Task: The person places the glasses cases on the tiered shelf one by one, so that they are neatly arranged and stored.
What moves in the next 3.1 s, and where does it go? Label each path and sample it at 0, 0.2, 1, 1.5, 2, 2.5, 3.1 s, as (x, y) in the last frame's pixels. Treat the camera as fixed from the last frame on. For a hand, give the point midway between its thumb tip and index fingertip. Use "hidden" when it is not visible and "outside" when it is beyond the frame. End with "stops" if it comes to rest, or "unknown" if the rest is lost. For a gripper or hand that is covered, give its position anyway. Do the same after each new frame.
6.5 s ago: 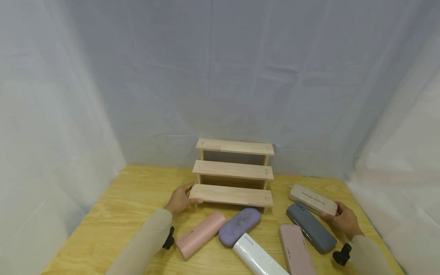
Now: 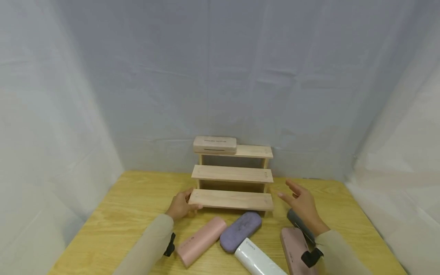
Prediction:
blue-gray glasses case: (301, 226) (301, 226) (313, 228) (313, 228) (312, 228) (314, 222) (307, 194)
right hand: (274, 184) (291, 196) (313, 232) (313, 234) (315, 234) (316, 228) (310, 200)

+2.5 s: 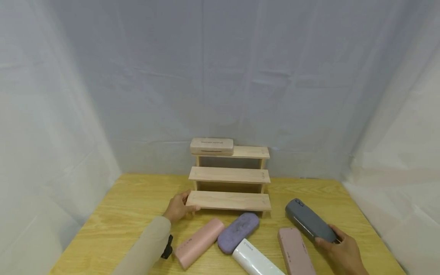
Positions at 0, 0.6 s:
blue-gray glasses case: (311, 222) (304, 193)
right hand: (314, 227) (307, 200)

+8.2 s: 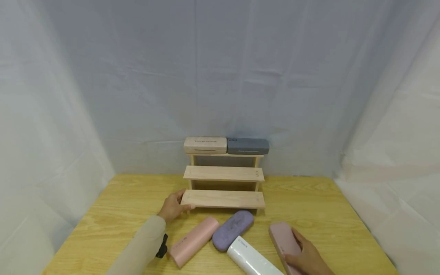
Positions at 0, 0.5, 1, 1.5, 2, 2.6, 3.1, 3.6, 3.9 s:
mauve pink rectangular glasses case: (288, 248) (289, 240) (289, 239) (290, 237) (291, 237) (291, 237) (292, 237) (292, 220) (282, 203)
right hand: (280, 238) (279, 227) (281, 227) (289, 244) (292, 247) (294, 244) (295, 243) (296, 225) (287, 210)

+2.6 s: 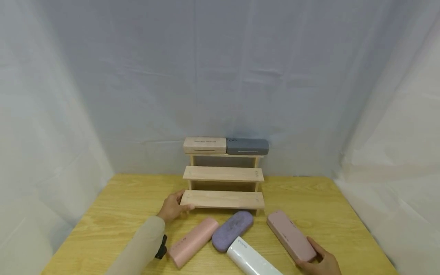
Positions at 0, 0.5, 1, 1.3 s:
mauve pink rectangular glasses case: (291, 237) (292, 237) (291, 220) (281, 204)
right hand: (293, 244) (294, 243) (295, 225) (287, 210)

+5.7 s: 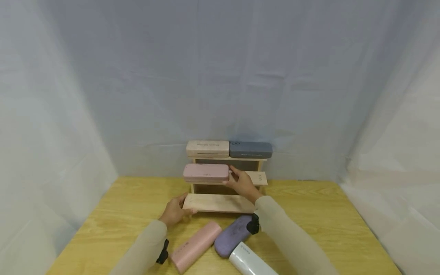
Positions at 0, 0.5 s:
right hand: (222, 172) (232, 179)

